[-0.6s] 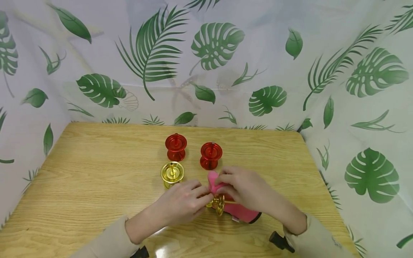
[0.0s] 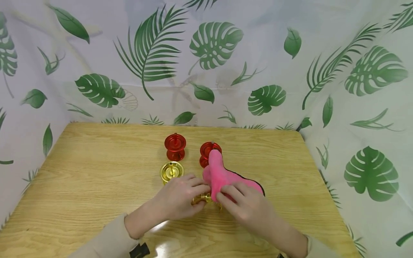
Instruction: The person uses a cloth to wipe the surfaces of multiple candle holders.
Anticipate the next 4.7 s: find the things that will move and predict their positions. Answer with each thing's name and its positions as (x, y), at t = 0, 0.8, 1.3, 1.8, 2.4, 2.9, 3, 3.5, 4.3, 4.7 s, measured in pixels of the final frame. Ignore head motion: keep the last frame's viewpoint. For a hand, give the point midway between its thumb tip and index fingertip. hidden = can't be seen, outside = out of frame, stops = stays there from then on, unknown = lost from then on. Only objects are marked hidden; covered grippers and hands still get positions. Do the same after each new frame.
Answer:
gold candle holder: (205, 197) (213, 203) (210, 203) (206, 188) (208, 176) stops
pink cloth with black trim: (226, 179) (222, 187) (238, 207) (234, 193) (223, 194) (227, 193) (226, 196) (222, 195) (224, 195) (225, 198)
left hand: (213, 191) (214, 193) (215, 196) (213, 184) (215, 172) (214, 168) (215, 167) (213, 165) (213, 167) (215, 169)
right hand: (225, 190) (225, 189) (231, 178) (241, 164) (240, 161) (240, 162) (238, 163) (227, 170) (228, 170) (230, 166)

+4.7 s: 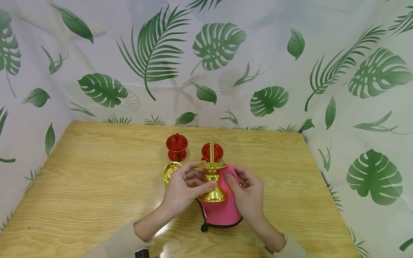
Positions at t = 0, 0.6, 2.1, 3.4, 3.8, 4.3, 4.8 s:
pink cloth with black trim: (226, 199) (230, 191) (228, 193) (229, 197) (230, 192) (231, 197) (231, 199)
left hand: (217, 170) (216, 167) (214, 168) (217, 171) (215, 171) (215, 173) (207, 172)
right hand: (231, 168) (227, 176) (227, 175) (233, 174) (227, 182) (232, 177) (241, 169)

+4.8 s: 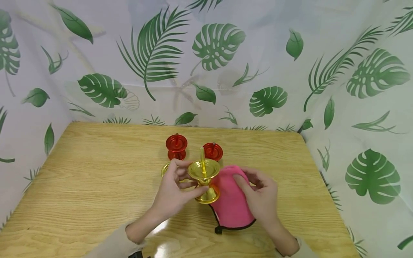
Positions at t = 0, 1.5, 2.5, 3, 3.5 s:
gold candle holder: (204, 179) (144, 154) (143, 159) (143, 160) hidden
pink cloth with black trim: (231, 199) (227, 196) (244, 181) (253, 179) hidden
left hand: (206, 172) (152, 151) (152, 157) (152, 157) unknown
right hand: (241, 169) (245, 164) (263, 154) (270, 154) unknown

